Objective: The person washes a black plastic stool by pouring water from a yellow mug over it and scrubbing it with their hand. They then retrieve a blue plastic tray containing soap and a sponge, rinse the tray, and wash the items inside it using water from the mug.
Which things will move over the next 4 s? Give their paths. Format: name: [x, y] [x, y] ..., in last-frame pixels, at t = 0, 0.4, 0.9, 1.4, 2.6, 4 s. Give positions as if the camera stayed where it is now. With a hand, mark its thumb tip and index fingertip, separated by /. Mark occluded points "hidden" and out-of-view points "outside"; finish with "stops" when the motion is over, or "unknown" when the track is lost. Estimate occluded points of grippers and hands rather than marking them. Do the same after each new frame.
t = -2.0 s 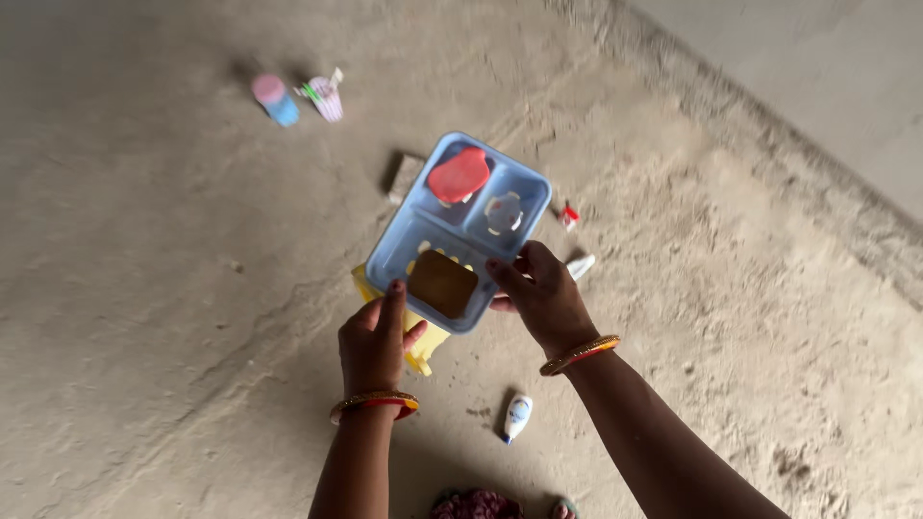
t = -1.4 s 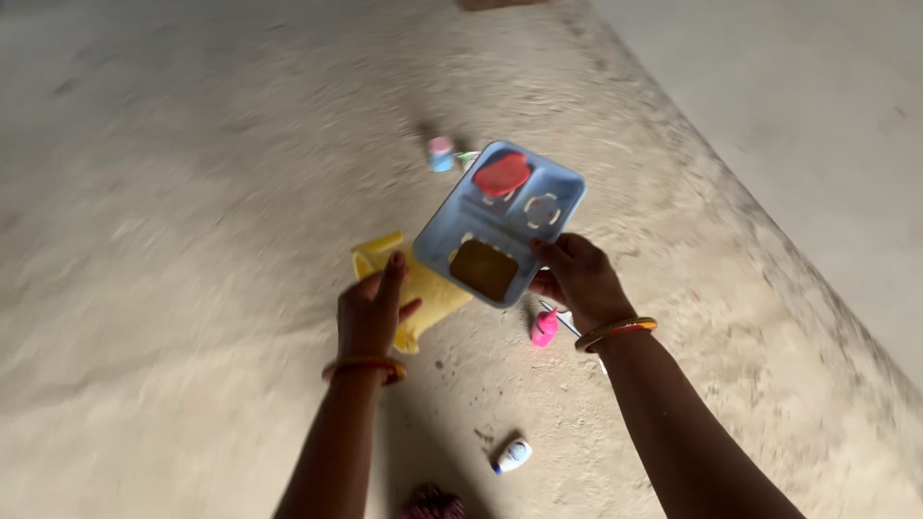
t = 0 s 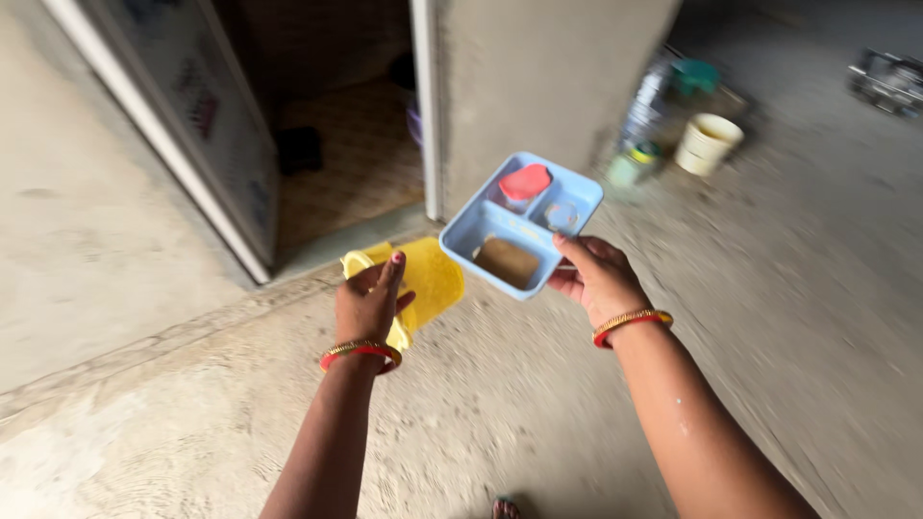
blue plastic soap tray: [521, 223] [487, 184] [448, 136] [429, 122] [499, 153] [394, 228]
yellow plastic mug: [414, 285] [406, 239] [360, 186] [340, 167] [402, 185] [297, 151]
pink soap bar: [525, 182] [484, 148] [441, 103] [423, 91] [505, 124] [398, 208]
brown soap bar: [506, 259] [481, 226] [445, 179] [427, 163] [484, 199] [395, 261]
left hand: [395, 251]/[398, 267] [389, 209]/[387, 226] [349, 167]/[346, 178] [323, 162]/[318, 161] [389, 181]/[381, 176] [298, 167]/[307, 158]
right hand: [559, 240]/[558, 247] [523, 187]/[521, 198] [478, 137]/[479, 148] [457, 124]/[458, 133] [523, 164]/[519, 173] [405, 220]/[426, 217]

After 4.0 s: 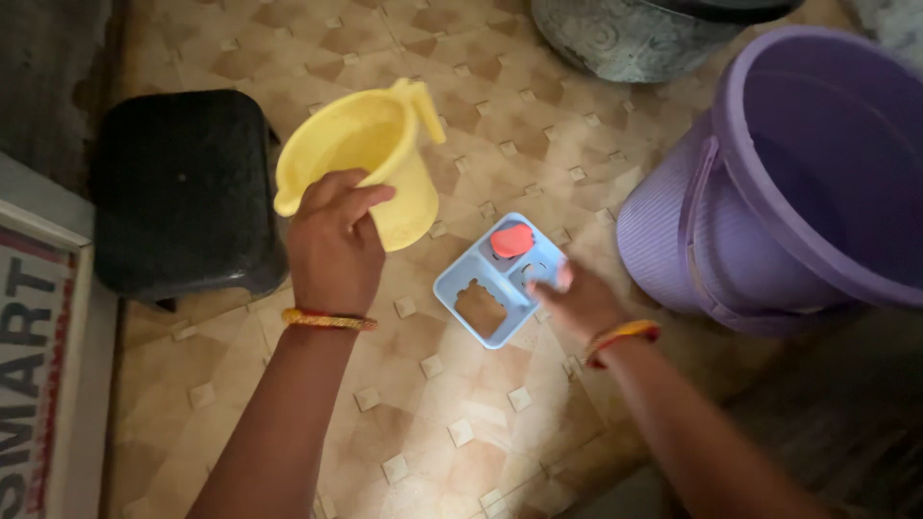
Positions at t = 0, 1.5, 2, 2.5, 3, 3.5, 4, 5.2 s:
blue plastic soap tray: [500, 280] [439, 248] [448, 245] [441, 250] [417, 235] [437, 255] [434, 267] [430, 276]
yellow plastic mug: [363, 167] [660, 126] [674, 59] [460, 76] [400, 167] [449, 187] [503, 244] [462, 244]
pink soap bar: [511, 241] [389, 147] stops
brown soap bar: [480, 308] [420, 272] [420, 272] [425, 274] [422, 283] [420, 292] [410, 300] [404, 302]
left hand: [361, 205]/[385, 192] [398, 250]/[407, 235] [405, 246]/[416, 223] [429, 289]/[421, 248] [431, 282]/[434, 265] [417, 293]/[433, 279] [392, 318]/[420, 283] [381, 319]/[411, 305]
right hand: [529, 283]/[555, 266] [656, 174]/[652, 163] [710, 60]/[750, 33] [515, 160]/[548, 132] [470, 280]/[484, 240] [498, 278]/[520, 250] [527, 328]/[550, 311] [394, 335]/[407, 301]

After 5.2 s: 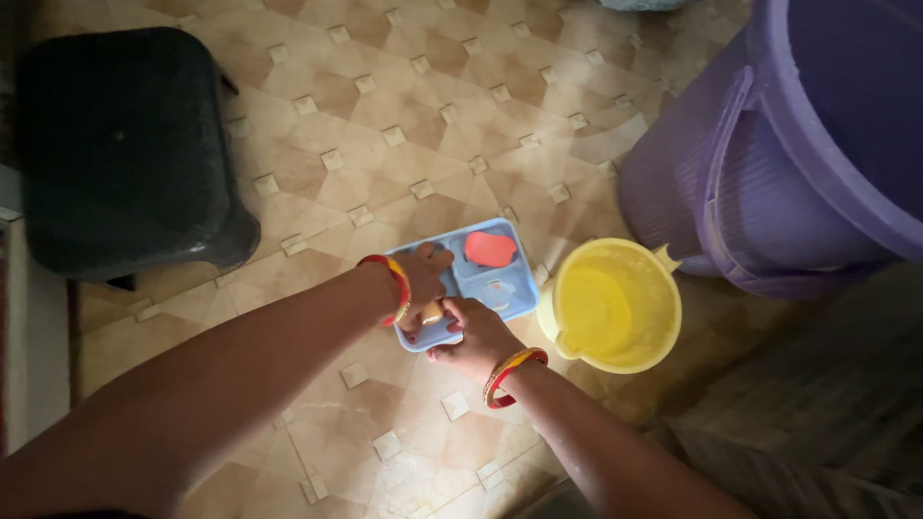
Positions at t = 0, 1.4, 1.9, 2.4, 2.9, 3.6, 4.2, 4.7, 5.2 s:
blue plastic soap tray: [460, 281] [493, 290] [456, 287] [465, 288] [473, 285] [454, 284] [436, 262] [421, 268] [448, 268]
yellow plastic mug: [611, 304] [611, 304] [611, 304] [611, 304] [611, 304] [611, 304] [611, 304] [582, 308] [511, 302]
pink soap bar: [489, 249] [489, 249] [489, 249] [454, 232] [384, 218] [260, 193] [308, 209] [295, 237] [295, 237]
brown soap bar: [430, 310] [201, 179] [195, 187] [340, 169] stops
left hand: [408, 334]/[438, 312] [250, 198]/[238, 156] [260, 229]/[226, 159] [451, 275]/[458, 249] [471, 244]/[470, 235] [287, 204]/[254, 174] [330, 229]/[310, 193] [456, 302]/[465, 266] [469, 285]/[488, 253]
right hand: [431, 358]/[438, 314] [427, 367]/[433, 307] [419, 359]/[416, 327] [468, 304]/[466, 265] [489, 313]/[468, 275] [483, 317]/[472, 277] [513, 247]/[537, 228] [569, 372]/[553, 339] [496, 376]/[501, 370]

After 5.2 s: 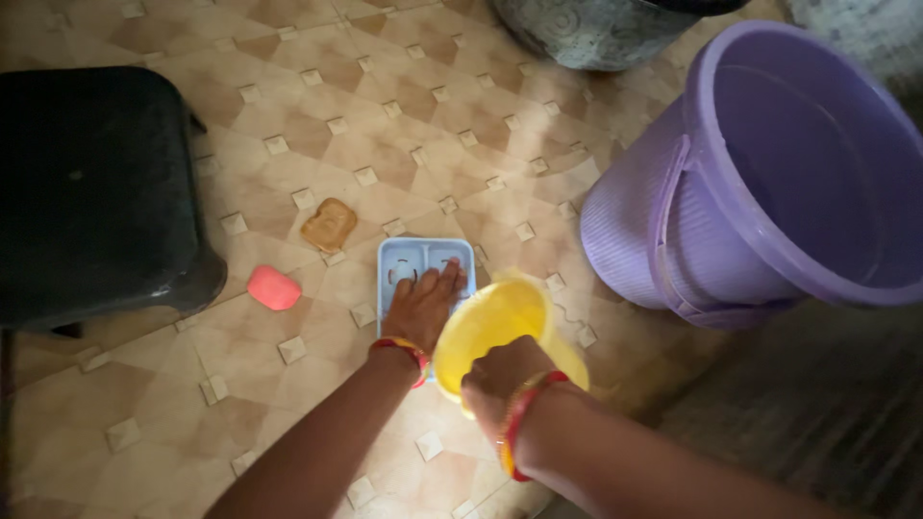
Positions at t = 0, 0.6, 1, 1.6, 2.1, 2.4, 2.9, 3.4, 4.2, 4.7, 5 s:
blue plastic soap tray: [425, 296] [424, 298] [430, 296] [438, 297] [433, 298] [430, 299] [435, 298] [424, 291] [399, 288] [399, 284] [412, 302]
yellow plastic mug: [505, 334] [571, 308] [567, 310] [574, 314] [576, 319] [573, 314] [575, 309] [560, 336] [531, 315] [546, 321] [549, 322]
left hand: [444, 307]/[461, 273] [447, 297]/[457, 274] [462, 294]/[447, 257] [468, 291]/[454, 249] [455, 293]/[449, 251] [456, 293]/[444, 251] [435, 303]/[454, 264] [438, 292]/[434, 241] [405, 290]/[400, 257] [441, 278]/[444, 262] [476, 331]/[472, 287]
right hand: [487, 404]/[490, 396] [556, 366]/[540, 338] [553, 371]/[537, 348] [558, 378]/[543, 355] [585, 379]/[563, 362] [589, 373]/[564, 359] [593, 366]/[570, 356] [586, 376]/[536, 359] [552, 365]/[517, 354] [555, 366]/[532, 362] [543, 378]/[536, 376]

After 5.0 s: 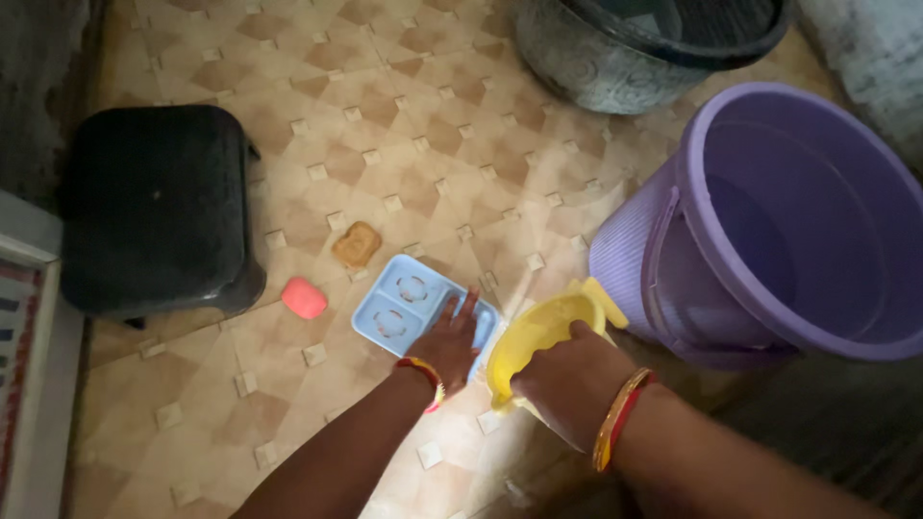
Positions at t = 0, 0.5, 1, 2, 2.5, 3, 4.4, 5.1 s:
blue plastic soap tray: [425, 317] [438, 292] [436, 290] [459, 300] [474, 330] [474, 324] [445, 310] [456, 300]
yellow plastic mug: [549, 343] [571, 337] [578, 372] [744, 238] [770, 199] hidden [583, 361] [591, 359]
left hand: [484, 354]/[484, 311] [470, 343]/[475, 315] [468, 355]/[482, 308] [440, 261]/[437, 280] [458, 316]/[442, 278] [479, 371]/[484, 310] [474, 365]/[479, 315] [469, 348]/[484, 302]
right hand: [541, 399]/[536, 397] [569, 394]/[566, 395] [505, 423]/[513, 424] [721, 256]/[717, 233] [751, 209]/[762, 198] unknown

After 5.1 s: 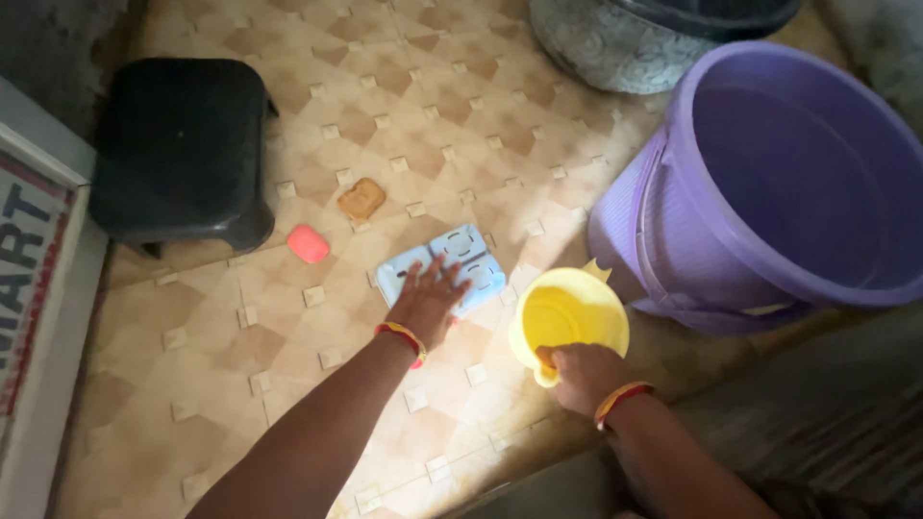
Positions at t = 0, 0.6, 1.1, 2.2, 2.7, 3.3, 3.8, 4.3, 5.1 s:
blue plastic soap tray: [440, 275] [450, 281] [474, 278] [482, 284] stops
yellow plastic mug: [570, 323] [578, 316] [590, 363] stops
left hand: [453, 322]/[468, 276] [451, 343]/[411, 258] [446, 334]/[413, 265] [438, 316]/[432, 256] [444, 332]/[430, 262] [446, 331]/[432, 262] [453, 353]/[432, 265] stops
right hand: [562, 377]/[547, 369] [525, 369]/[541, 337] [445, 333]/[441, 287] [434, 319]/[451, 282] [445, 318]/[457, 285] [448, 321]/[458, 283] [454, 302]/[468, 269] [459, 307]/[480, 274] [461, 307]/[486, 273]

